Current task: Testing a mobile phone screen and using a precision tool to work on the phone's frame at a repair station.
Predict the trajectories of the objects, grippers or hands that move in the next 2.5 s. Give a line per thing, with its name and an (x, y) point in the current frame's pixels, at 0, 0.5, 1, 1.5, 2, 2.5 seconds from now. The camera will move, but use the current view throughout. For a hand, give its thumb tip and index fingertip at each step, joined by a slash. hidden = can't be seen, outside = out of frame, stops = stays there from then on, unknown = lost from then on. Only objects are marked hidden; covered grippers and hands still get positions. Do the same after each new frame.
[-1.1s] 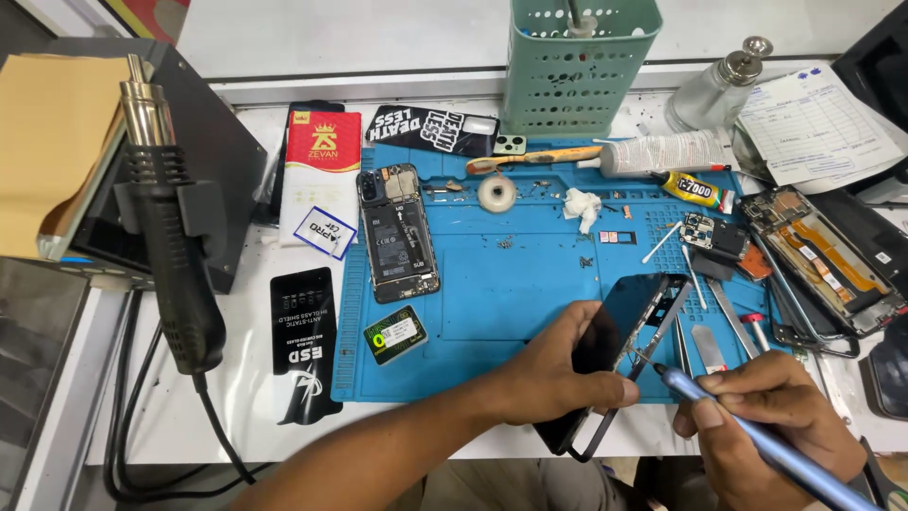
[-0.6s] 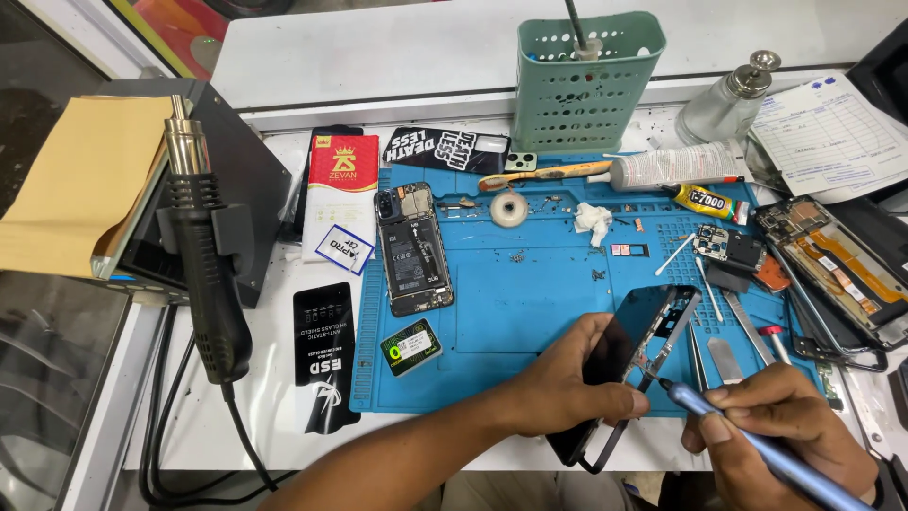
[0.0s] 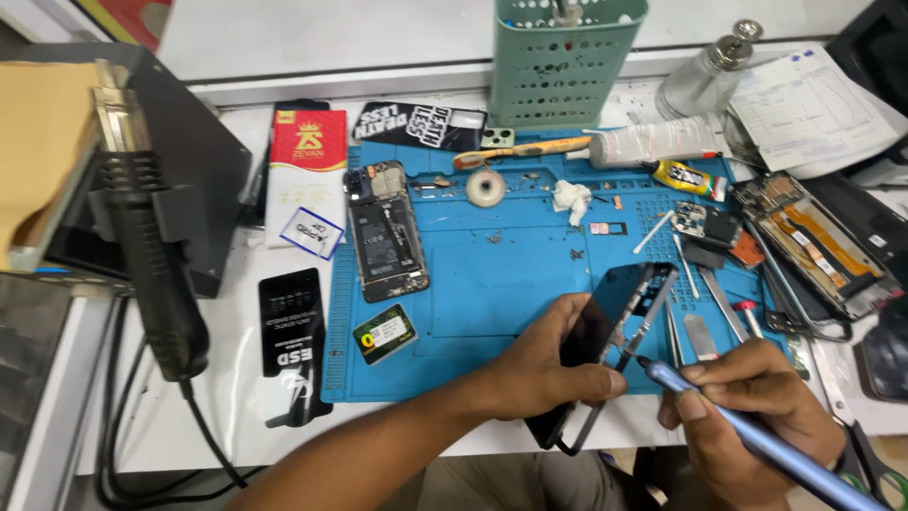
blue precision rotary pen tool: (755, 437) (782, 453) (783, 453) (776, 447) stops
left hand: (621, 379)/(612, 318) (625, 381)/(608, 306) stops

